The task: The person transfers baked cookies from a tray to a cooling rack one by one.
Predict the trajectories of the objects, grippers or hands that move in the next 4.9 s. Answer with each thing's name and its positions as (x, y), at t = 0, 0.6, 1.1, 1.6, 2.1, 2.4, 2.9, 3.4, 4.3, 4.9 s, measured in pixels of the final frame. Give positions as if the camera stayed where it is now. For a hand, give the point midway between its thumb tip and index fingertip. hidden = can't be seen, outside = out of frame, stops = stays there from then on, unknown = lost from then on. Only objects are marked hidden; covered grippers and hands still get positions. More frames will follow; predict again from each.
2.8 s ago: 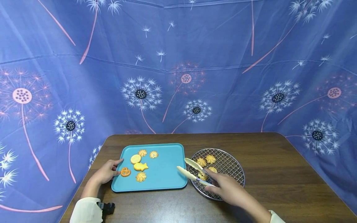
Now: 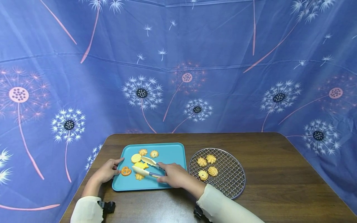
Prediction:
metal tongs with cream tips: (152, 170) (152, 169) (151, 169) (153, 170) (158, 170) (163, 170) (171, 169) (182, 166) (209, 162) (231, 161)
yellow fish-shaped cookie: (141, 165) (140, 165) (140, 166) (140, 166) (144, 165) (149, 164) (157, 162) (167, 158) (193, 150) (215, 149)
right hand: (159, 173) (159, 173) (159, 173) (160, 174) (165, 174) (170, 174) (178, 172) (189, 170) (217, 166) (237, 167)

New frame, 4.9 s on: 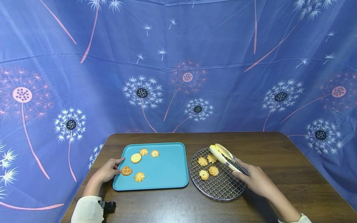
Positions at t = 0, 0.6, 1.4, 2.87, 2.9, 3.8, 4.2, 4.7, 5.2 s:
metal tongs with cream tips: (231, 161) (238, 166) (238, 167) (203, 165) (202, 165) (176, 173) (168, 177) (158, 181) (155, 181)
yellow fish-shaped cookie: (216, 149) (223, 154) (223, 158) stops
right hand: (238, 167) (245, 172) (247, 172) (211, 169) (210, 169) (184, 176) (175, 181) (165, 185) (161, 186)

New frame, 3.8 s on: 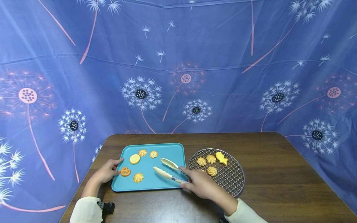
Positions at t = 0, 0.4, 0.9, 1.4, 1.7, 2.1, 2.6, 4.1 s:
metal tongs with cream tips: (175, 173) (167, 178) (157, 182) (154, 183) (153, 182) (153, 182) (153, 182) (170, 175)
golden ridged swirl cookie: (138, 178) (138, 178) (138, 178) (138, 178) (139, 177) (140, 176) (139, 176) (154, 166)
right hand: (183, 177) (174, 182) (164, 186) (160, 187) (160, 186) (159, 186) (159, 187) (177, 179)

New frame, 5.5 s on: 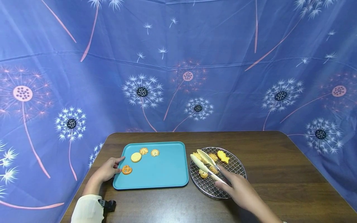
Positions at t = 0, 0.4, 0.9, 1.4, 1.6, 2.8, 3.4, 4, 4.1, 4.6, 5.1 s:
metal tongs with cream tips: (213, 170) (228, 172) (242, 179) (245, 184) (245, 184) (229, 179) (205, 175) (186, 168) (184, 167) (173, 164) (167, 161)
golden ridged swirl cookie: (196, 157) (212, 158) (224, 164) (229, 169) (229, 171) stops
right hand: (221, 174) (236, 179) (250, 185) (255, 190) (255, 191) (239, 187) (213, 180) (193, 171) (191, 170) (180, 167) (174, 164)

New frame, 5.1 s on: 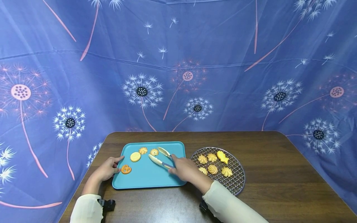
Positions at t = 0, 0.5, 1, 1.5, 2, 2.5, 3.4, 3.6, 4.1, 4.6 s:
metal tongs with cream tips: (166, 161) (166, 160) (172, 164) (186, 170) (206, 177) (229, 193) (233, 196) (231, 194) (215, 184) (196, 174)
swirl cookie with dark center dot: (155, 152) (154, 152) (158, 155) (169, 159) (187, 164) (207, 178) (211, 184) stops
right hand: (173, 164) (172, 163) (179, 168) (193, 175) (215, 184) (240, 201) (244, 203) (241, 201) (223, 188) (205, 177)

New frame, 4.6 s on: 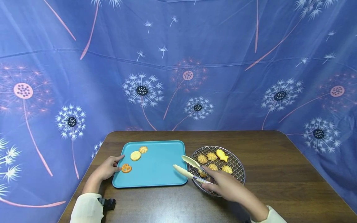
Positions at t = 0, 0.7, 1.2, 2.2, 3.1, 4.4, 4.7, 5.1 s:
metal tongs with cream tips: (196, 173) (178, 163) (165, 156) (153, 153) (162, 154) (200, 174) (223, 183) (243, 191)
golden ridged swirl cookie: (143, 149) (143, 149) (143, 149) (144, 148) (151, 149) (184, 163) (203, 170) (222, 179)
right hand: (205, 176) (186, 166) (171, 157) (159, 156) (167, 157) (208, 178) (231, 187) (254, 198)

